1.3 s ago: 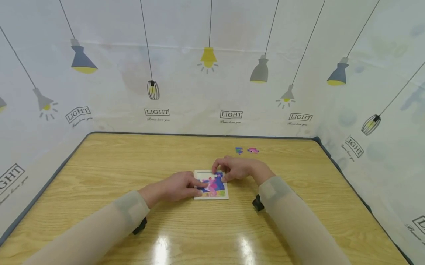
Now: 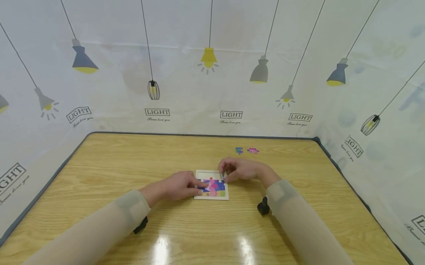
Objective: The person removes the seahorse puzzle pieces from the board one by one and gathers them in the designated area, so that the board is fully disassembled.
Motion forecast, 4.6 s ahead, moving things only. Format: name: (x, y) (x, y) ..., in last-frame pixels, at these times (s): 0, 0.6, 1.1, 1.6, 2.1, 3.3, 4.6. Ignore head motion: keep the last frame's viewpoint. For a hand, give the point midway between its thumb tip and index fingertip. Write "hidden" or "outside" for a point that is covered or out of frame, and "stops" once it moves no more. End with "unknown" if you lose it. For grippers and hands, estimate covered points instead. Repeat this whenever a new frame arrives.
dark blue corner puzzle piece: (224, 176) (224, 166) (244, 157) (270, 156) (273, 158) (269, 151) (268, 151)
right hand: (222, 175) (224, 161) (240, 151) (267, 152) (270, 156) (267, 151) (268, 150)

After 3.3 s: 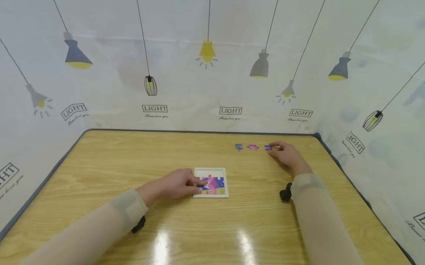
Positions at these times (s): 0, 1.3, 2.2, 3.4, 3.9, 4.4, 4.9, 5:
right hand: (267, 147) (268, 146) (262, 148) (206, 173) (205, 179) stops

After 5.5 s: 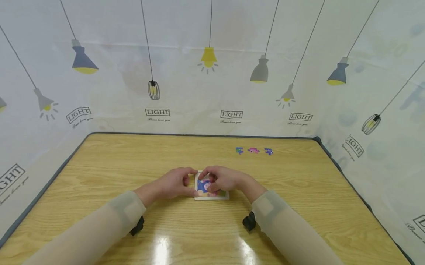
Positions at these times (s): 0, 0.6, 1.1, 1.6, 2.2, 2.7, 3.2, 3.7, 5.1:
blue and white puzzle piece: (203, 185) (203, 185) (203, 185) (205, 184) (206, 182) (206, 181) (206, 181) (209, 173) (248, 164)
right hand: (205, 182) (205, 182) (205, 181) (207, 180) (208, 179) (209, 177) (209, 178) (211, 170) (247, 162)

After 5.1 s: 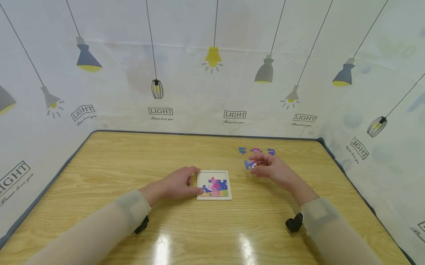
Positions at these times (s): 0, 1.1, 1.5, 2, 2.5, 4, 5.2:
right hand: (249, 163) (247, 161) (246, 160) (246, 160) (246, 160) (217, 178) (218, 180)

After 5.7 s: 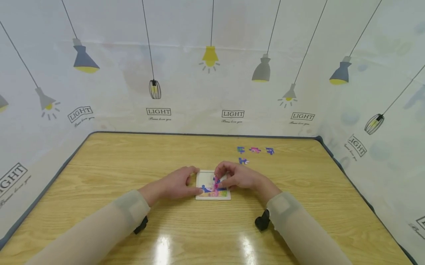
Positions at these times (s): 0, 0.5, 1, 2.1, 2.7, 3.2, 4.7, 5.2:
pink puzzle piece: (216, 183) (217, 182) (217, 181) (221, 177) (233, 169) (254, 166) (257, 162) (258, 161)
right hand: (217, 178) (218, 176) (217, 175) (220, 168) (232, 163) (252, 160) (256, 161) (257, 160)

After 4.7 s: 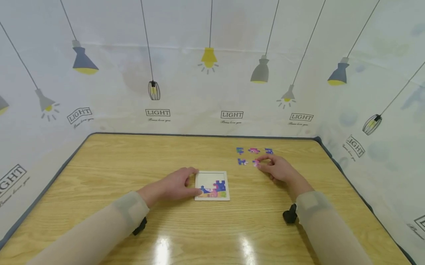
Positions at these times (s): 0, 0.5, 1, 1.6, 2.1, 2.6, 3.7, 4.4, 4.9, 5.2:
right hand: (255, 162) (256, 161) (256, 161) (257, 161) (257, 161) (260, 162) (222, 179) stops

